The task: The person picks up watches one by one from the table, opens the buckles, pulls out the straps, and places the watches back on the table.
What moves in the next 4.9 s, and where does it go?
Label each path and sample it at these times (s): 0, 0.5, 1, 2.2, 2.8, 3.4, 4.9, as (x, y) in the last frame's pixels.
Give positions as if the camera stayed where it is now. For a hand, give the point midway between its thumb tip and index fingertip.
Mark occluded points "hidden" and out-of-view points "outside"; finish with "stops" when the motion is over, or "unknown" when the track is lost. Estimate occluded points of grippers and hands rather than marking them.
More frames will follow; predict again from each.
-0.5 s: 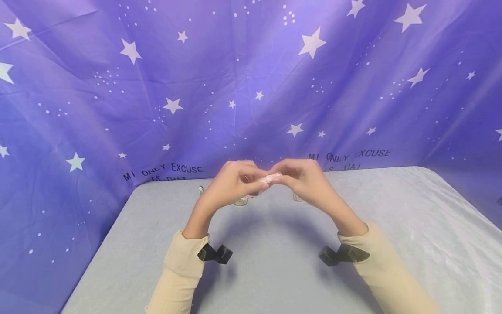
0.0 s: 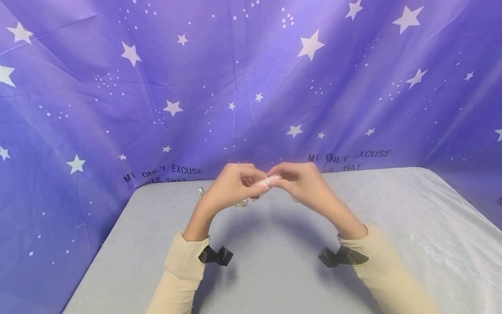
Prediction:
left hand: (274, 187) (273, 185) (272, 182) (274, 185) (277, 181) (274, 182) (279, 177)
right hand: (273, 182) (272, 180) (274, 176) (283, 162) (279, 165) (283, 161) (289, 156)

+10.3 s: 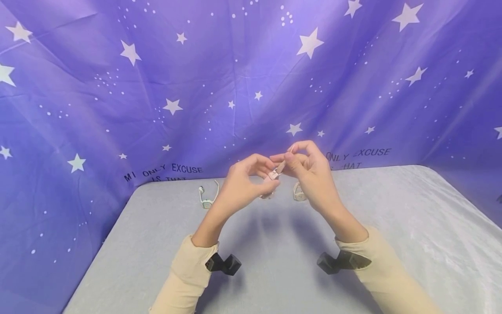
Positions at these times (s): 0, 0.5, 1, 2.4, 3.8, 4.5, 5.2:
left hand: (280, 177) (278, 172) (277, 170) (275, 170) (273, 172) stops
right hand: (290, 155) (284, 156) (281, 163) (278, 167) (273, 171) stops

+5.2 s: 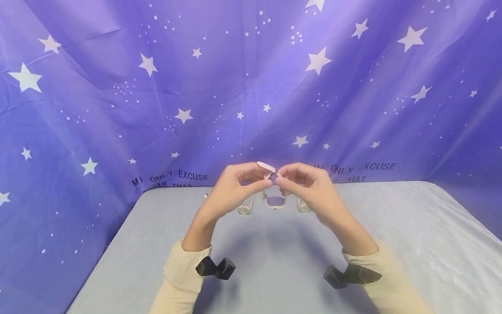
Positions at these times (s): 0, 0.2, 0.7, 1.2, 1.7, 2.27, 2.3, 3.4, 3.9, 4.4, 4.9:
left hand: (277, 181) (277, 180) (277, 180) (273, 178) (271, 174) (269, 168) (269, 167) (272, 167) (272, 169) (268, 174) (266, 185)
right hand: (281, 180) (283, 178) (284, 177) (284, 176) (287, 174) (293, 168) (294, 168) (298, 163) (294, 167) (289, 172) (282, 183)

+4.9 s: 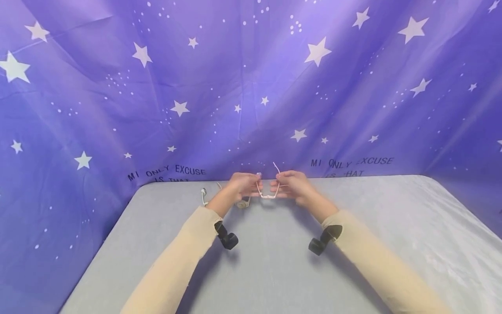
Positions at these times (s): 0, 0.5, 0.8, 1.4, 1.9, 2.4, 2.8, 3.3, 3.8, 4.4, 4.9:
left hand: (264, 179) (262, 181) (261, 183) (261, 185) (260, 187) (259, 185) (259, 184) (259, 186) (259, 186) (275, 175) (295, 183)
right hand: (280, 178) (277, 181) (276, 183) (278, 184) (280, 185) (278, 185) (277, 186) (277, 185) (277, 185) (290, 170) (317, 174)

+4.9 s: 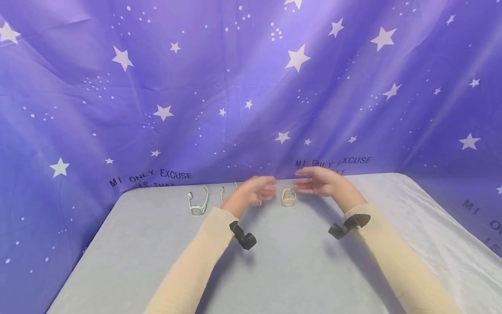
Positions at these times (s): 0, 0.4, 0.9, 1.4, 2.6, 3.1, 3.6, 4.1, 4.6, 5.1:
cream wristwatch: (289, 197) (289, 197) (289, 197) (289, 197) (289, 197) (289, 197) (289, 196) (288, 195) (284, 173) (269, 158)
left hand: (280, 183) (283, 189) (283, 190) (284, 191) (289, 199) (291, 200) (291, 201) (291, 198) (285, 176) (269, 161)
right hand: (301, 174) (305, 180) (305, 183) (304, 187) (301, 193) (300, 195) (298, 198) (296, 196) (293, 175) (279, 159)

